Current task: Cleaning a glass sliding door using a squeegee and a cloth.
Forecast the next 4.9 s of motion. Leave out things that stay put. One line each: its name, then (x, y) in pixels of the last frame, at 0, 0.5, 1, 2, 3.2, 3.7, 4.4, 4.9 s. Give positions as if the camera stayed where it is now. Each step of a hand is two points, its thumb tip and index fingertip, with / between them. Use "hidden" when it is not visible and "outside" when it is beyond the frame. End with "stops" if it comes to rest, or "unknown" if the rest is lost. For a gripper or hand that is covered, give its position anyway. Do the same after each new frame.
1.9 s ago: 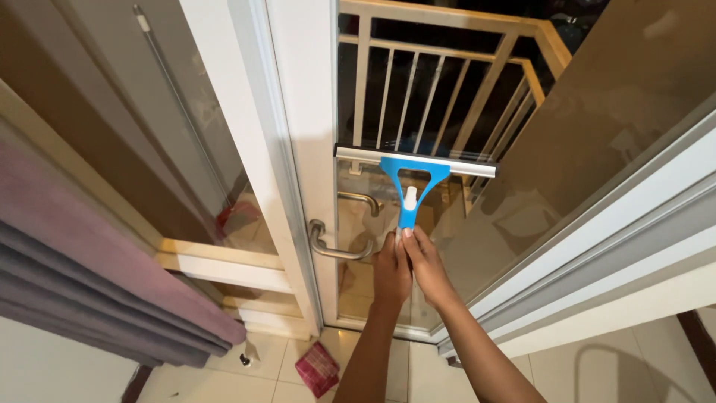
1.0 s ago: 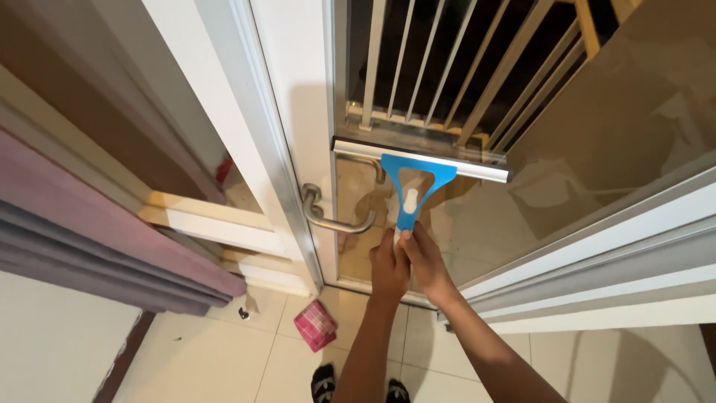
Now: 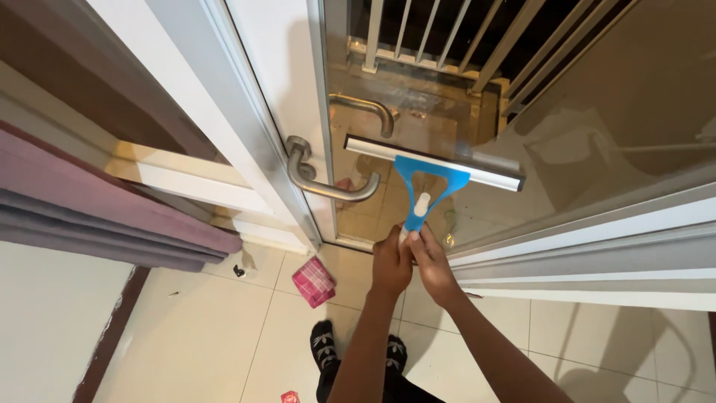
blue and white squeegee: (422, 205) (424, 208) (430, 214) (488, 203) outside outside (471, 20) (550, 55)
left hand: (409, 234)/(411, 224) (411, 237)/(414, 225) (415, 242)/(417, 231) (435, 282)/(444, 239) (664, 32)/outside (467, 116)/(452, 80) (477, 156)/(453, 137) (559, 175)/(539, 160)
right hand: (414, 233)/(402, 226) (417, 234)/(405, 231) (421, 243)/(412, 242) (441, 255)/(442, 228) outside (442, 92)/(466, 45) (434, 130)/(462, 80) (533, 159)/(547, 114)

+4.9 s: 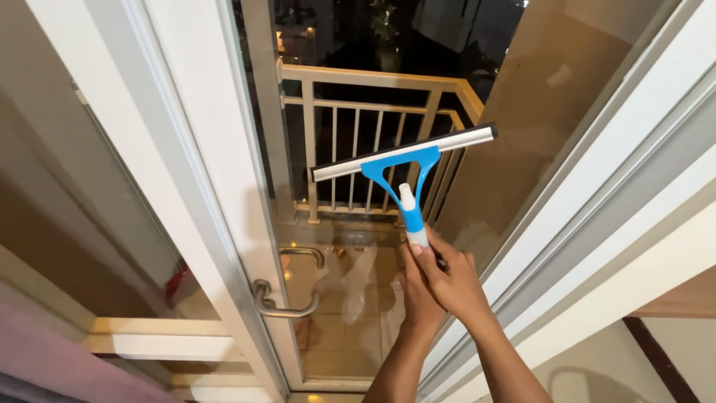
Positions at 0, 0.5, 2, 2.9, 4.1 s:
blue and white squeegee: (407, 198) (446, 221) (426, 267) (419, 281) (418, 291)
left hand: (437, 252)/(427, 248) (465, 266)/(454, 260) (435, 303)/(427, 293) (424, 319)/(420, 306) (414, 342)/(408, 332)
right hand: (416, 245)/(418, 224) (453, 262)/(450, 241) (430, 305)/(420, 291) (424, 320)/(413, 306) (414, 335)/(405, 319)

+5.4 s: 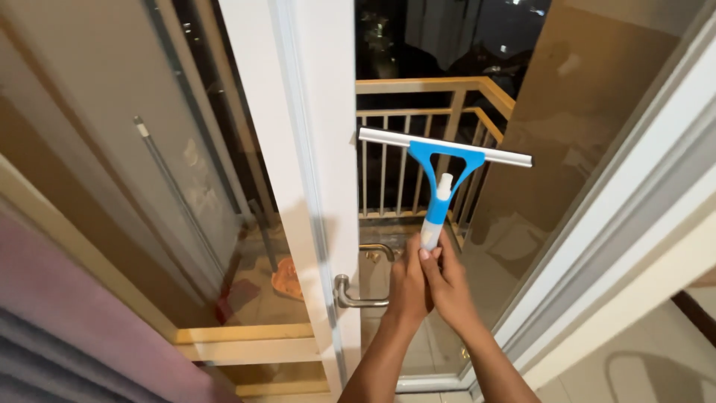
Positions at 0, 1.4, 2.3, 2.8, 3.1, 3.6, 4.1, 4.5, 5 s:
blue and white squeegee: (444, 188) (448, 188) (439, 224) (442, 228) (443, 227) (443, 231) (440, 239) (437, 243) (447, 249)
left hand: (431, 252)/(426, 236) (461, 229)/(451, 236) (449, 262)/(443, 258) (450, 267)/(443, 264) (447, 267)/(440, 269) (448, 268)/(438, 262) (443, 274)/(433, 270) (441, 276)/(432, 273) (454, 278)/(446, 276)
right hand: (423, 251)/(431, 223) (452, 236)/(452, 211) (438, 265)/(438, 250) (436, 266)/(437, 254) (435, 264)/(434, 253) (435, 269)/(434, 257) (430, 277)/(431, 263) (430, 280)/(431, 264) (442, 283)/(443, 265)

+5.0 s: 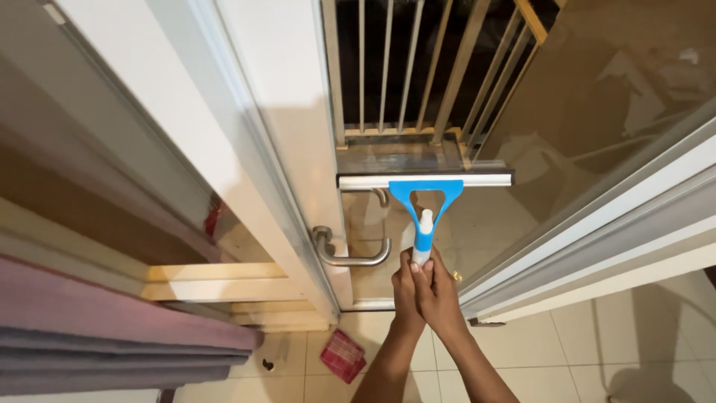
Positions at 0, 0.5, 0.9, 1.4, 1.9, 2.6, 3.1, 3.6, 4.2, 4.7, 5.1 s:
blue and white squeegee: (426, 223) (435, 227) (456, 225) (477, 224) (487, 222) (506, 228) (501, 236) (483, 246) (435, 256) (406, 266) (376, 273)
left hand: (431, 259)/(422, 253) (451, 257)/(450, 257) (476, 251)/(477, 249) (501, 248)/(500, 245) (512, 251)/(512, 250) (527, 258)/(525, 256) (508, 268)/(496, 265) (467, 286)/(455, 281) (414, 294)/(404, 291) (384, 306)/(377, 304) (369, 316)/(359, 322)
right hand: (414, 266)/(419, 242) (441, 262)/(441, 242) (470, 256)/(467, 235) (497, 255)/(492, 234) (507, 257)/(503, 232) (524, 263)/(520, 239) (502, 269)/(498, 257) (468, 282)/(459, 270) (414, 292)/(407, 284) (385, 301)/(377, 294) (363, 313)/(359, 314)

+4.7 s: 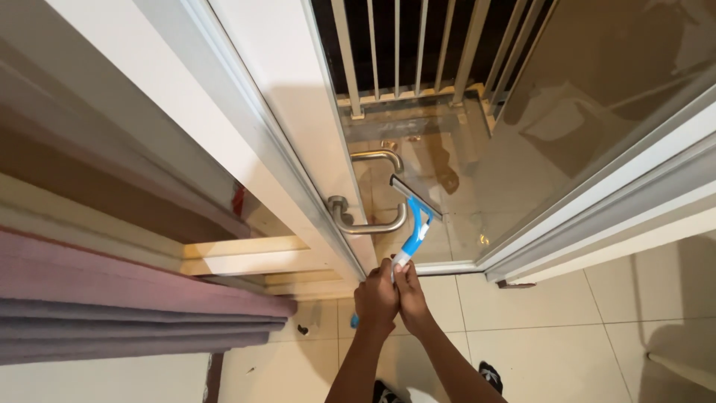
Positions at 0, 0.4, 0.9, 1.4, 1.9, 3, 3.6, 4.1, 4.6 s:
blue and white squeegee: (420, 231) (390, 240) (415, 244) (469, 228) (494, 199) (412, 200) (328, 247) (222, 305) (121, 393)
left hand: (398, 270)/(391, 269) (384, 281)/(374, 287) (419, 288)/(409, 291) (484, 271)/(489, 286) (523, 250)/(519, 256) (434, 263)/(409, 236) (344, 314)/(313, 277) (272, 363)/(223, 340) outside
right hand: (399, 266)/(392, 260) (379, 279)/(374, 280) (409, 285)/(409, 291) (475, 259)/(468, 274) (491, 209)/(478, 198) (407, 224)/(399, 225) (317, 284)/(314, 267) (215, 348)/(214, 325) outside

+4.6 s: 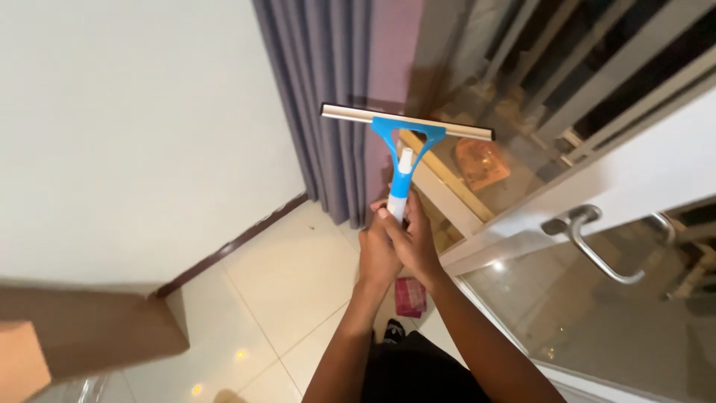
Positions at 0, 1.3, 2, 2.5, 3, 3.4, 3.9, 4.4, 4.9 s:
blue and white squeegee: (405, 162) (384, 155) (430, 187) (465, 193) (427, 173) (399, 171) (402, 179) (403, 190) (403, 210)
left hand: (406, 223)/(401, 212) (370, 210)/(371, 201) (396, 240)/(398, 233) (416, 244)/(419, 235) (372, 218)/(378, 210) (341, 213)/(350, 211) (343, 222)/(350, 218) (348, 236)/(353, 235) (344, 260)/(351, 258)
right hand: (383, 211)/(390, 185) (346, 190)/(362, 172) (379, 213)/(398, 200) (405, 211)/(428, 202) (364, 184)/(395, 179) (336, 175)/(373, 169) (337, 185)/(375, 179) (338, 201)/(378, 190) (335, 222)/(373, 213)

